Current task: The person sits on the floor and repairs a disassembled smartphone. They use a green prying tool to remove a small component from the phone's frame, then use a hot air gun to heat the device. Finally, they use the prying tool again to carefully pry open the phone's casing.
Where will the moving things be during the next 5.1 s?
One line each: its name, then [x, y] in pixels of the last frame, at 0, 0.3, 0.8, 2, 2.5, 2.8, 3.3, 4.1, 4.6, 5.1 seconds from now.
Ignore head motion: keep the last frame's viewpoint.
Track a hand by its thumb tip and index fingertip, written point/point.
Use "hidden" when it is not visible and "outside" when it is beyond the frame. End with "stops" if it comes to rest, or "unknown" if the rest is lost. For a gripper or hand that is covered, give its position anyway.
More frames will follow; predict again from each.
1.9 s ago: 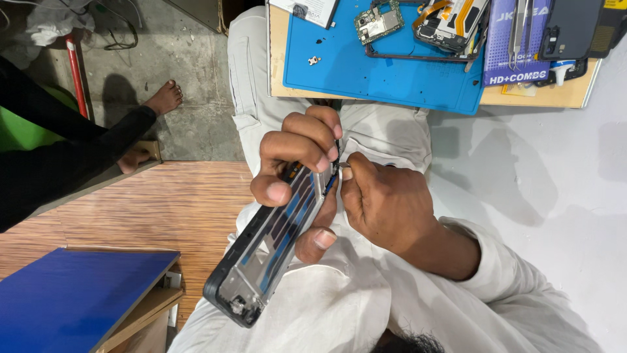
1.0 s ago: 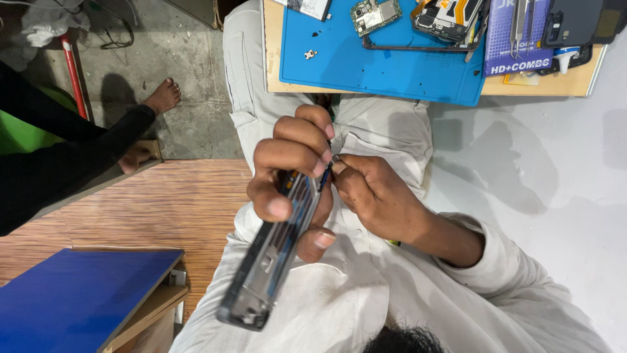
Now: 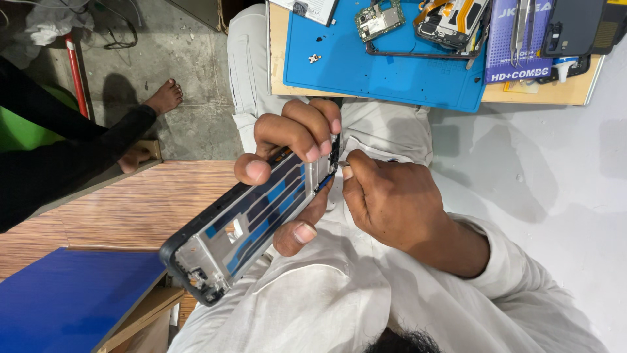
phone frame with blue adhesive strips: [253, 218] [257, 217] [273, 254] [233, 208] [221, 136] [226, 150] [231, 135] [236, 194] [177, 109] [264, 98]
green prying knife: [345, 164] [340, 163] [335, 163] [355, 167] [329, 186] [379, 185] [333, 161] [412, 37] outside outside
left hand: [308, 235]/[254, 172] [313, 231]/[258, 173] [330, 250]/[271, 225] [286, 220]/[228, 151] [245, 181]/[235, 89] [262, 195]/[254, 100] [262, 188]/[263, 93] [219, 252]/[236, 131] [192, 116]/[159, 69] [321, 148]/[220, 57]
right hand: [348, 175]/[354, 171] [342, 177]/[348, 176] [336, 175]/[336, 186] [341, 158]/[345, 153] [348, 186]/[351, 178] [342, 186]/[346, 178] [346, 177]/[352, 175] [423, 114]/[424, 109] outside outside

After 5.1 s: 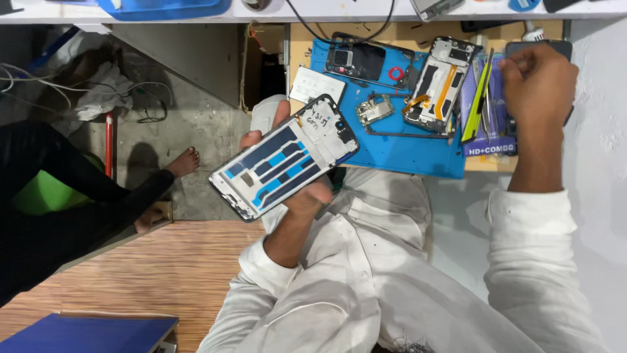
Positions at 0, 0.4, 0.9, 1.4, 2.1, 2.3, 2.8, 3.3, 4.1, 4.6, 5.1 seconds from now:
phone frame with blue adhesive strips: [284, 158] [318, 173] [352, 205] [321, 178] [321, 161] [327, 151] [340, 154] [344, 156] [355, 158] [365, 169] [367, 170]
phone motherboard: [375, 109] [375, 109] [375, 109] [386, 97] [385, 100] [384, 124] [387, 134] [390, 136] [392, 130] [366, 131] [364, 132]
left hand: [326, 197]/[254, 129] [311, 213]/[323, 138] [309, 181]/[352, 182] [281, 167]/[340, 165] [296, 151]/[342, 135] [318, 155]/[343, 127] [339, 159]/[358, 134] [316, 147]/[363, 132] [312, 145]/[369, 131] [324, 160]/[356, 143] [326, 167]/[357, 150]
right hand: [507, 63]/[514, 61] [376, 176]/[378, 140] [377, 180]/[371, 164] [397, 119]/[394, 92] [400, 109]/[399, 104] [395, 133]/[394, 130] [386, 155]/[397, 116] [389, 168]/[399, 131] [374, 164]/[399, 130] [350, 166]/[376, 137] [342, 173]/[371, 136]

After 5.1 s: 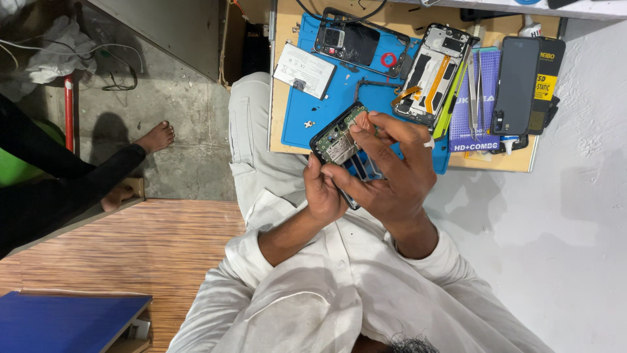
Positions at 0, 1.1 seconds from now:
phone motherboard: [343, 138] [425, 120]
left hand: [308, 155]/[343, 137] [217, 151]/[264, 115]
right hand: [322, 169]/[356, 129] [428, 125]/[440, 105]

